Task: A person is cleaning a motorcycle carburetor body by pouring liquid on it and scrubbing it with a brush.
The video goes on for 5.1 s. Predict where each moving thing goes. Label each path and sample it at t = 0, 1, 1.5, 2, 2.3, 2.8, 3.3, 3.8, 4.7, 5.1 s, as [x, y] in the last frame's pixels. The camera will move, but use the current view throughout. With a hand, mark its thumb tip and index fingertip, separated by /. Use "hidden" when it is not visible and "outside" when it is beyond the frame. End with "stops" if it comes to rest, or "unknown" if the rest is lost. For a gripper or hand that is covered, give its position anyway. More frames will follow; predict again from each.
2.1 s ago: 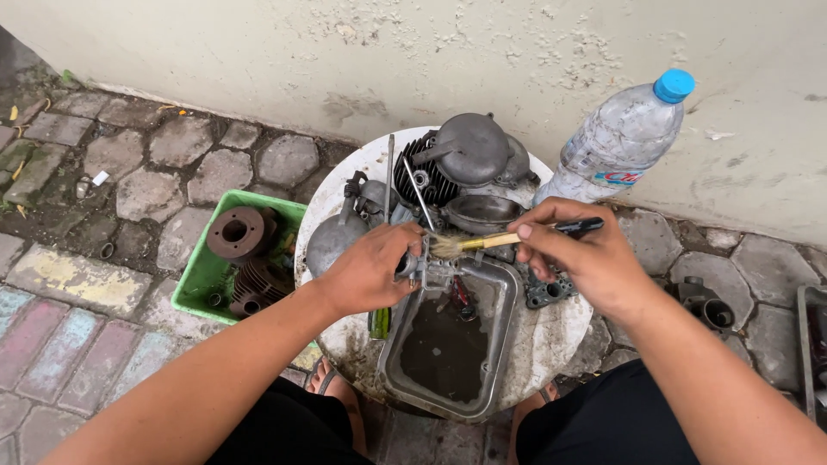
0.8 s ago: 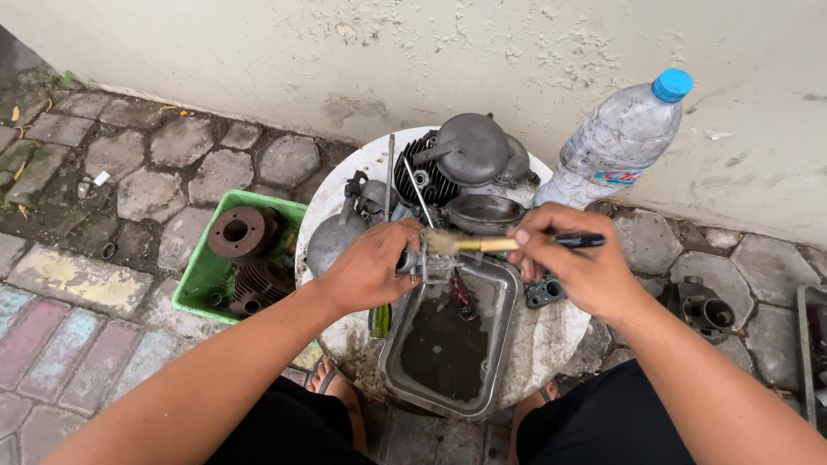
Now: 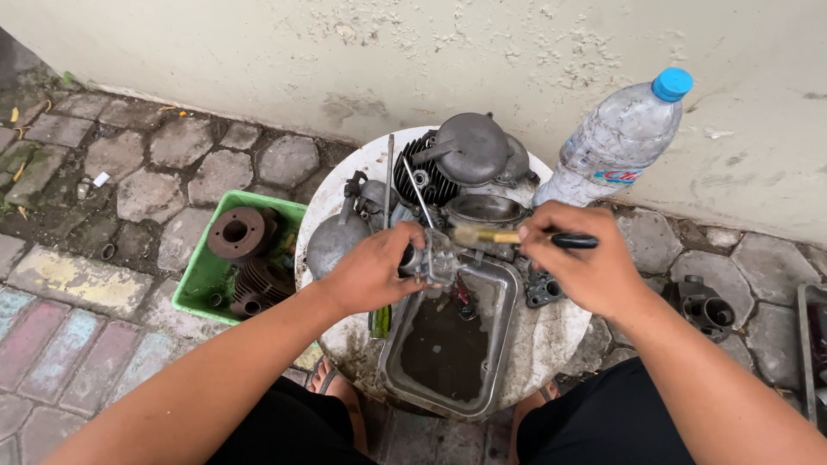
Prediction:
silver metal carburetor body: [432, 258] [424, 246] [417, 244] [410, 230] [413, 232] [409, 233] [406, 221] [400, 220] stops
paintbrush with black-tipped wooden handle: [522, 238] [510, 249] [506, 251] [512, 235] [509, 241] [488, 262] [491, 282] [483, 266] [510, 232] [508, 240]
left hand: [428, 277]/[422, 241] [429, 265]/[418, 230] [428, 263]/[411, 227] [421, 229]/[399, 206] [425, 263]/[400, 215] [429, 271]/[398, 214] [434, 252]/[394, 206] [423, 246]/[389, 205] [386, 230]/[404, 208] [405, 254]/[393, 185]
right hand: [523, 239]/[521, 250] [519, 239]/[518, 261] [510, 245]/[513, 266] [518, 238]/[519, 252] [512, 248]/[513, 255] [492, 274]/[491, 285] [495, 293]/[466, 286] [482, 278]/[481, 282] [517, 235]/[511, 230] [517, 242]/[514, 238]

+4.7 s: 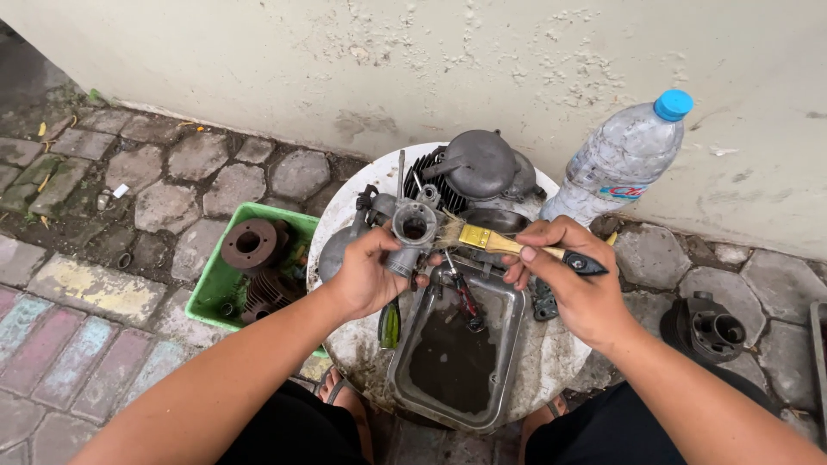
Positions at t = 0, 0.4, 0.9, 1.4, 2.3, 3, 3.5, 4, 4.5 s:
silver metal carburetor body: [412, 236] [410, 231] [410, 231] [408, 229] [413, 232] [414, 232] [426, 247] stops
paintbrush with black-tipped wooden handle: [519, 248] [517, 255] [508, 255] [516, 246] [496, 269] [472, 287] [499, 278] [497, 287] [515, 266]
left hand: [399, 245]/[417, 224] [417, 268]/[406, 202] [426, 273]/[430, 231] [431, 276]/[425, 228] [444, 267]/[392, 208] [437, 273]/[402, 211] [426, 284]/[423, 217] [428, 287]/[421, 221] [423, 282]/[416, 216]
right hand: [526, 250]/[520, 245] [527, 257]/[523, 253] [516, 260]/[507, 255] [527, 247]/[514, 242] [507, 275]/[497, 266] [490, 309]/[472, 299] [504, 295]/[487, 287] [497, 299]/[480, 298] [514, 278]/[505, 274]

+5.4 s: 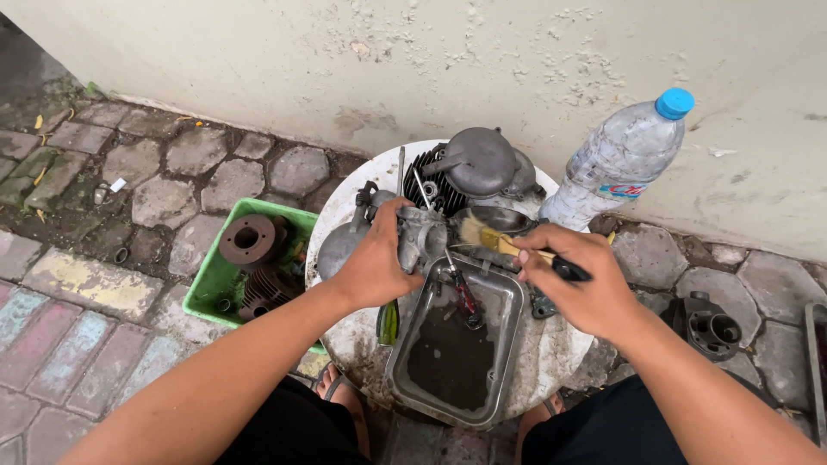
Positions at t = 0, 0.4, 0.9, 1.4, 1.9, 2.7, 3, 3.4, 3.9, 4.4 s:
silver metal carburetor body: [419, 239] [418, 241] [424, 250] [425, 250] [424, 260] [427, 255] [429, 262] [436, 271] [433, 269] [428, 271]
paintbrush with black-tipped wooden handle: [523, 251] [509, 257] [519, 249] [537, 241] [536, 244] [555, 242] [547, 250] [549, 251] [527, 277] [526, 270]
left hand: [418, 275]/[411, 207] [416, 267]/[412, 202] [416, 276]/[428, 215] [413, 266]/[426, 222] [424, 281]/[438, 222] [428, 268]/[434, 216] [438, 280]/[441, 221] [438, 294]/[438, 238] [422, 275]/[434, 238] [399, 271]/[436, 242]
right hand: [524, 254]/[512, 250] [518, 264]/[505, 259] [529, 254]/[512, 247] [549, 239]/[529, 235] [550, 243]/[530, 237] [576, 241]/[557, 237] [558, 246]/[538, 244] [553, 252]/[537, 252] [531, 275]/[520, 284] [537, 270]/[519, 274]

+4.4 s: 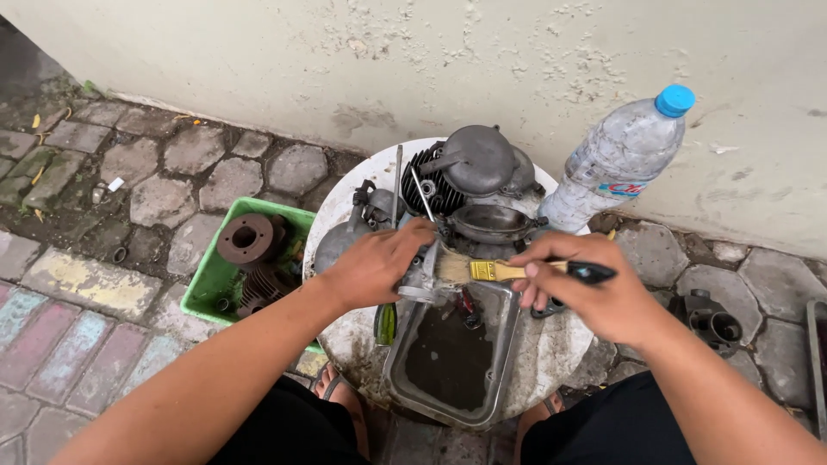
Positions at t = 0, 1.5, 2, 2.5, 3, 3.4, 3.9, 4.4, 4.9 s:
silver metal carburetor body: [424, 271] [432, 273] [429, 273] [428, 278] [429, 284] [428, 285] [425, 259] [400, 232] [410, 240]
paintbrush with black-tipped wooden handle: [522, 270] [525, 262] [519, 268] [539, 253] [541, 245] [541, 250] [537, 240] [513, 248] [501, 274]
left hand: [394, 271]/[432, 242] [408, 261]/[436, 239] [413, 252]/[431, 235] [419, 243]/[437, 233] [421, 249]/[428, 246] [420, 253]/[427, 256] [439, 289]/[433, 227] [421, 255]/[428, 257] [424, 255]/[436, 264]
right hand: [533, 270]/[515, 274] [523, 259]/[511, 266] [522, 269]/[510, 277] [553, 245]/[534, 246] [562, 233]/[539, 236] [548, 242]/[534, 245] [554, 236]/[533, 233] [531, 254]/[503, 244] [515, 287]/[488, 270]

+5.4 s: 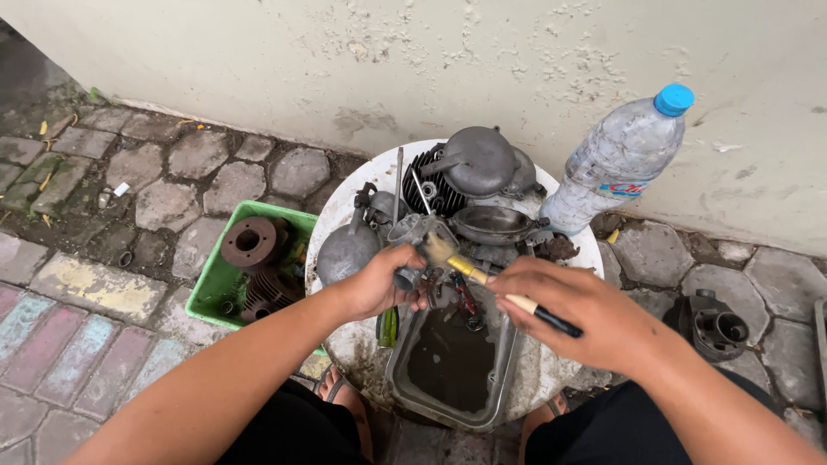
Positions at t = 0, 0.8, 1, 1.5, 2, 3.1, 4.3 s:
paintbrush with black-tipped wooden handle: [499, 287] [514, 263] [513, 266] [521, 255] [526, 250] [522, 267] [524, 251]
left hand: [422, 260]/[430, 273] [425, 266]/[434, 276] [424, 267]/[434, 275] [422, 262]/[432, 274] [421, 265]/[431, 276] [423, 255]/[426, 281] [412, 219]/[418, 223]
right hand: [510, 305]/[489, 299] [513, 260]/[503, 263] [515, 264]/[500, 260] [527, 260]/[510, 257] [535, 252]/[518, 264] [526, 255]/[519, 290] [533, 245]/[513, 250]

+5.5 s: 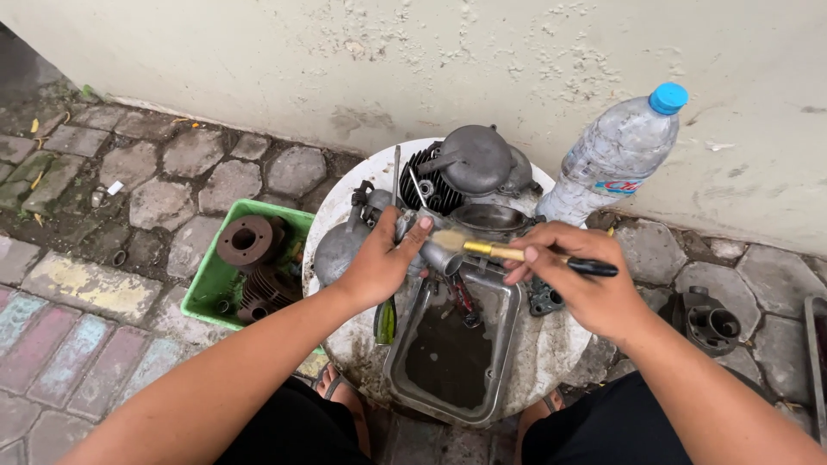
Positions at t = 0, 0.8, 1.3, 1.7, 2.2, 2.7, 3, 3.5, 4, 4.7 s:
silver metal carburetor body: [429, 245] [423, 246] [422, 249] [422, 263] [450, 273] [457, 270] [443, 246] [432, 238] [432, 251] [434, 271]
paintbrush with black-tipped wooden handle: [522, 254] [490, 295] [501, 278] [516, 279] [482, 223] [444, 224] [416, 218] [400, 216] [397, 223] [417, 235]
plastic bottle with blue cap: [611, 158] [611, 158] [611, 158] [611, 158] [611, 158] [611, 158] [611, 158] [605, 159] [618, 142] [596, 161]
left hand: [423, 216]/[412, 227] [432, 234]/[405, 228] [431, 233]/[403, 231] [429, 235]/[405, 229] [449, 235]/[475, 233] [453, 231]/[485, 250] [434, 218]/[441, 259] [426, 209]/[386, 203] [426, 223]/[405, 209] [443, 246]/[402, 225]
right hand: [527, 254]/[508, 259] [495, 309]/[479, 313] [500, 286]/[496, 295] [515, 281]/[513, 287] [515, 220]/[496, 216] [484, 244]/[475, 252] [642, 123]/[756, 103] [590, 183]/[611, 156] [604, 175]/[641, 139] [558, 169]/[566, 201]

